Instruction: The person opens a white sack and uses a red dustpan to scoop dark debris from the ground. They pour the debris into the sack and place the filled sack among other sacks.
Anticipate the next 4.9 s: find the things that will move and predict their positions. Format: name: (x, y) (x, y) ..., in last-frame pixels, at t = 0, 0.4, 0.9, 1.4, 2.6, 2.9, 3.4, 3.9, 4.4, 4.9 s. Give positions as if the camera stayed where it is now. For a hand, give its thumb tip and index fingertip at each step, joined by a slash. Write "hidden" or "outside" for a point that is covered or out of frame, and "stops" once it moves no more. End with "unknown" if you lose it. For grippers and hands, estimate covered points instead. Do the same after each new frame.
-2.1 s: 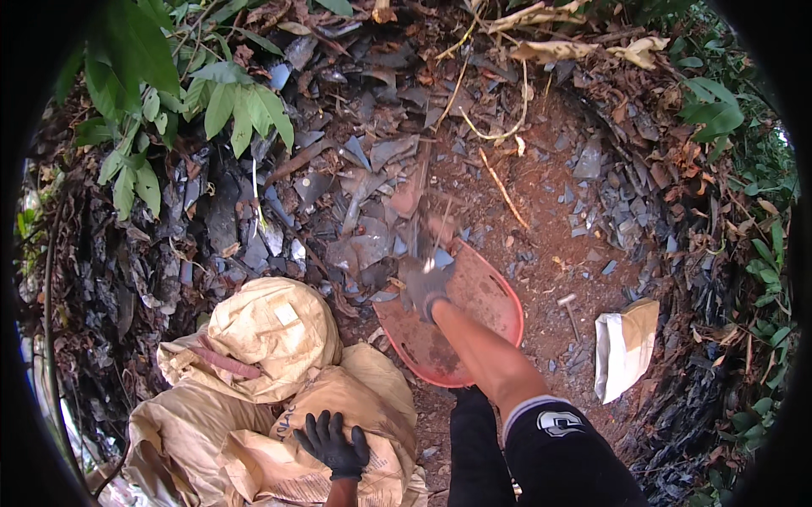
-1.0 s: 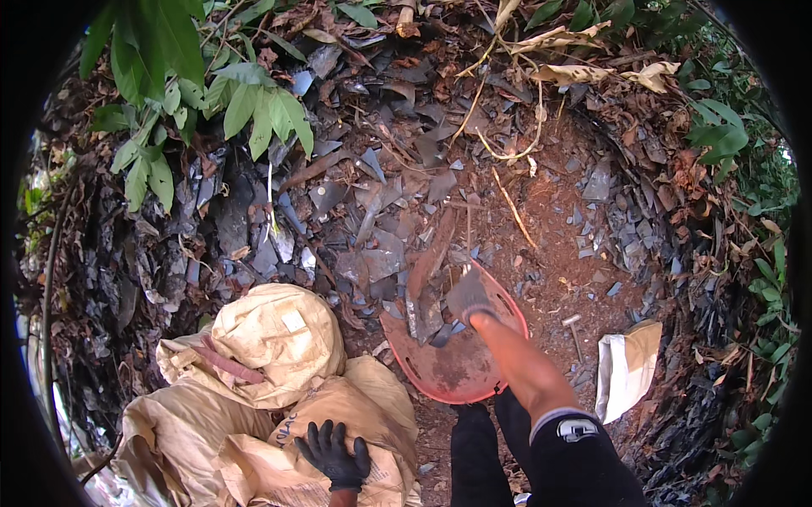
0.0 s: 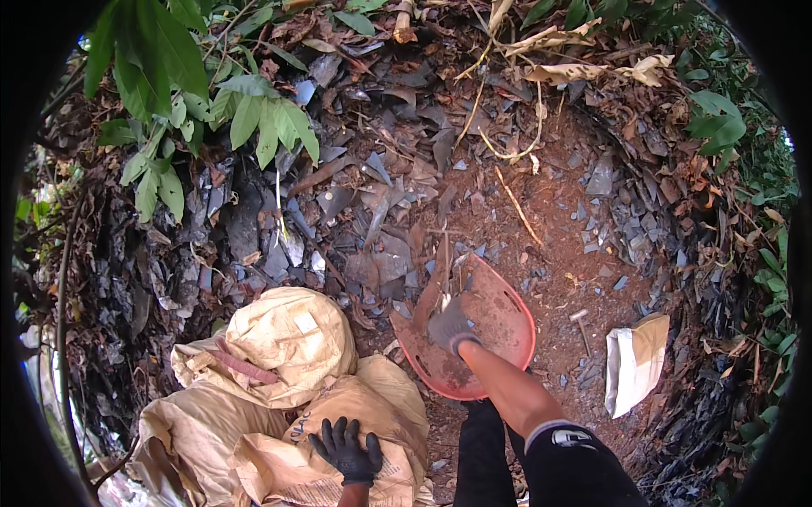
small metal hand rake with white handle: (447, 273) (466, 197) (441, 238) (483, 274) (444, 197) (436, 227) (526, 252) (468, 270) stops
handful of dark debris shards: hidden hidden hidden hidden hidden hidden hidden (417, 188) (404, 189) (429, 255)
left hand: (372, 436)/(355, 424) (370, 433)/(353, 423) (375, 433)/(357, 422) (373, 433)/(356, 423) (375, 430)/(358, 420) (382, 432)/(364, 422) (374, 432)/(357, 422) (370, 413)/(353, 403) (366, 412)/(349, 400) (372, 416)/(355, 405)
right hand: (436, 316)/(453, 300) (450, 230)/(461, 226) (450, 277)/(458, 263) (478, 308)/(491, 298) (415, 236)/(421, 240) (394, 255)/(402, 249) (504, 277)/(522, 272) (419, 179)/(435, 186) (401, 188)/(417, 184) (451, 280)/(451, 268)

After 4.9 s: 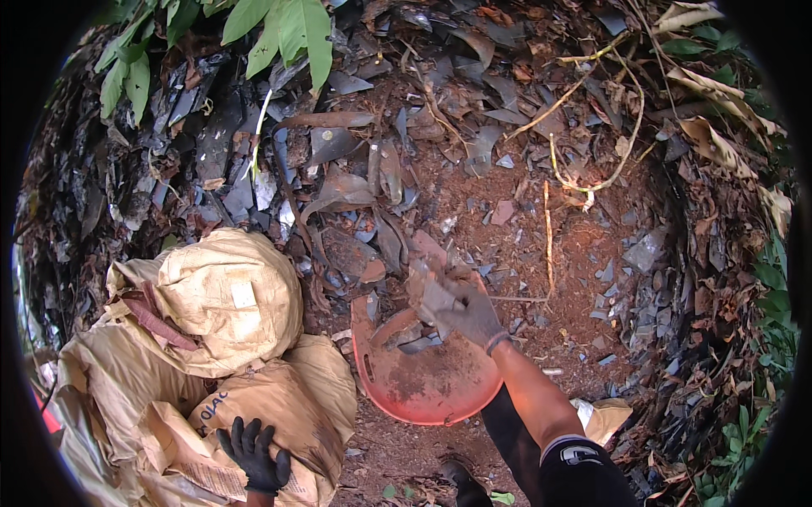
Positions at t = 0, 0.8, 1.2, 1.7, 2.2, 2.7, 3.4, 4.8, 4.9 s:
small metal hand rake with white handle: (505, 299) (511, 314) (428, 231) (431, 361) (470, 368) (425, 333) (418, 296) (279, 309) (272, 303)
handful of dark debris shards: (426, 281) (380, 431) (380, 431) (380, 431) hidden hidden hidden hidden hidden
left hand: (284, 451)/(268, 430) (280, 477)/(263, 460) (278, 479)/(261, 462) (275, 487)/(258, 472) (263, 482)/(246, 469) (270, 481)/(254, 468) (276, 476)/(260, 462) (268, 477)/(253, 464) (269, 476)/(254, 464)
right hand: (442, 315)/(448, 295) (488, 334)/(491, 335) (399, 269)/(420, 260) (436, 402)/(450, 384) (449, 392)/(468, 376) (409, 371)/(416, 370) (385, 327)/(395, 319) (327, 349)/(337, 336) (318, 326)/(326, 314)

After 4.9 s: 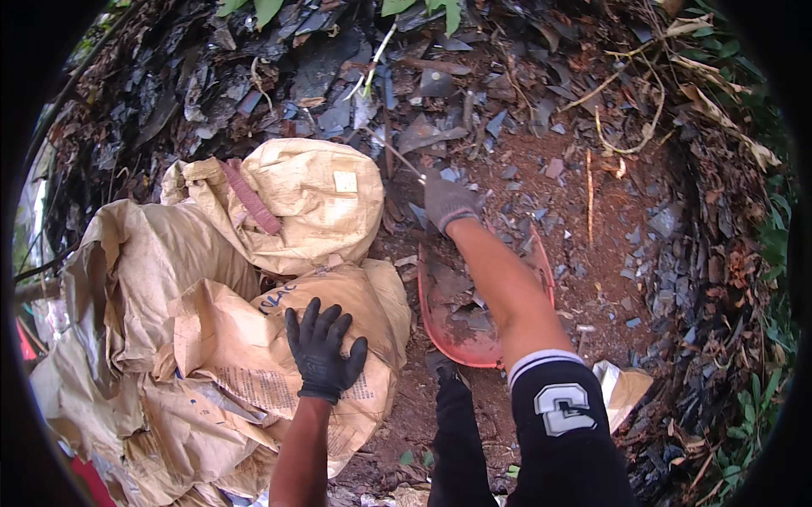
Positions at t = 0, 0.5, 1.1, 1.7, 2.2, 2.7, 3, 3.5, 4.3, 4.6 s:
small metal hand rake with white handle: (403, 160) (471, 216) (456, 237) (507, 330) (451, 185) (426, 176) (416, 180) (435, 170) (479, 288) (479, 335)
left hand: (361, 340)/(349, 319) (353, 345)/(340, 324) (353, 345)/(341, 326) (355, 348)/(344, 329) (359, 347)/(348, 327) (365, 340)/(352, 320) (372, 334)/(358, 316) (355, 343)/(341, 324) (358, 350)/(348, 334) (357, 353)/(349, 340)
right hand: (436, 190)/(441, 184) (492, 253)/(497, 239) (482, 266)/(487, 254) (527, 362)/(534, 353) (480, 221)/(486, 210) (455, 207)/(457, 198) (445, 204)/(448, 200) (474, 200)/(475, 191) (508, 304)/(512, 289) (514, 345)/(518, 335)

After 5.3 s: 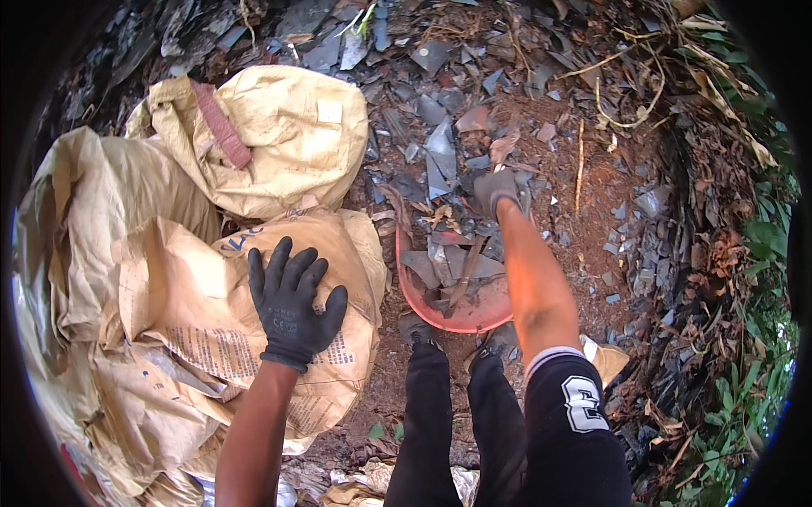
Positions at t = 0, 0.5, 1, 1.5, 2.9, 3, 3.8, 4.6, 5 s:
small metal hand rake with white handle: (487, 165) (515, 215) (536, 300) (474, 267) (509, 293) (506, 281) (472, 241) (417, 193) (444, 258)
left hand: (336, 291)/(325, 267) (343, 292)/(333, 268) (351, 295)/(337, 271) (337, 296)/(325, 269) (322, 304)/(307, 283) (320, 304)/(305, 283) (326, 311)/(311, 290) (338, 310)/(325, 289) (326, 315)/(311, 295)
right hand: (487, 197)/(492, 192) (500, 256)/(503, 255) (514, 342)/(527, 323) (548, 245)/(553, 243) (504, 326)/(515, 310) (503, 322)/(516, 306) (498, 285)/(504, 286) (430, 226)/(438, 218) (479, 286)/(482, 272)

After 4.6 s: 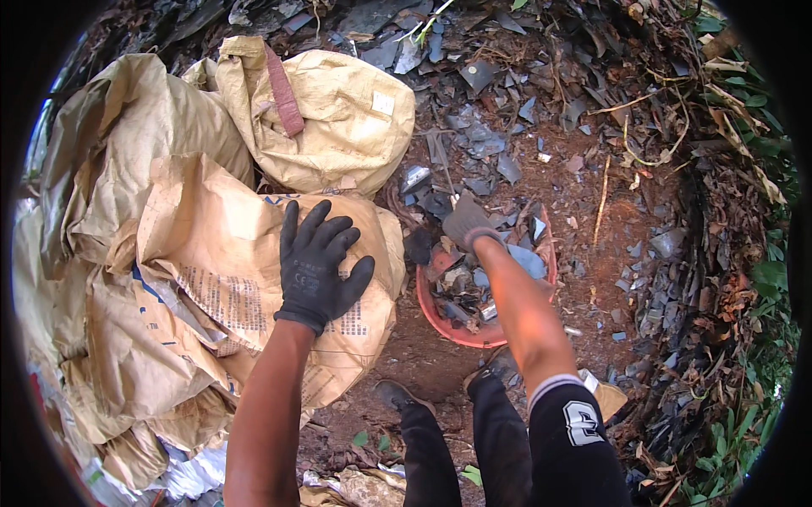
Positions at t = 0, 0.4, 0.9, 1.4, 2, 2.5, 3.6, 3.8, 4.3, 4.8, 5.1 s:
small metal hand rake with white handle: (448, 177) (468, 236) (502, 302) (532, 288) (450, 148) (475, 190) (475, 146) (485, 173) (548, 217) (501, 208) (502, 258)
left hand: (364, 259)/(356, 236) (351, 262)/(341, 240) (344, 264)/(334, 243) (348, 258)/(339, 235) (352, 260)/(344, 236) (346, 261)/(335, 238) (357, 258)/(348, 235) (357, 260)/(349, 238) (352, 263)/(342, 240) (349, 260)/(340, 235) (351, 259)/(339, 234)
right hand: (455, 215)/(462, 210) (494, 279)/(498, 267) (517, 348)/(526, 342) (530, 337)/(542, 327) (477, 185)/(483, 171) (512, 231)/(516, 220) (505, 178)/(513, 171) (511, 203)/(517, 200) (536, 250)/(547, 255) (501, 258)/(504, 260) (505, 313)/(507, 309)

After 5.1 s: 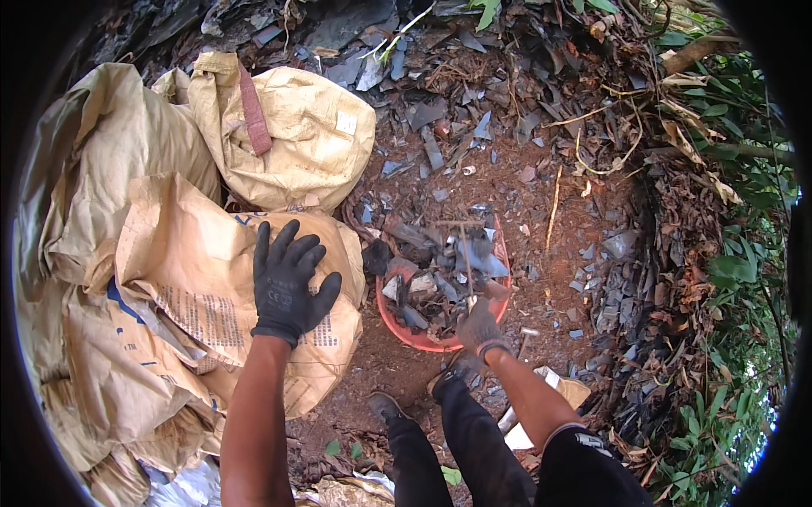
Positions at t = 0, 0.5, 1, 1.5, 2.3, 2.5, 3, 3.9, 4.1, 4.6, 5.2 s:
small metal hand rake with white handle: (468, 273) (469, 310) (427, 182) (462, 280) (440, 267) (408, 231) (468, 188) (415, 260) (413, 267) (464, 314) (531, 285)
left hand: (332, 276)/(321, 253) (327, 275)/(316, 253) (328, 279)/(318, 259) (330, 277)/(320, 255) (330, 282)/(320, 261) (336, 279)/(326, 258) (332, 280)/(324, 260) (338, 280)/(331, 259) (340, 282)/(334, 262) (338, 282)/(331, 261) (347, 272)/(343, 252)
right hand: (471, 322)/(472, 319) (470, 361)/(479, 352) (442, 220)/(447, 211) (470, 325)/(478, 317) (466, 301)/(469, 289) (433, 264)/(435, 258) (501, 219)/(502, 208) (448, 286)/(446, 276) (453, 291)/(452, 281) (505, 335)/(504, 325) (516, 309)/(524, 309)

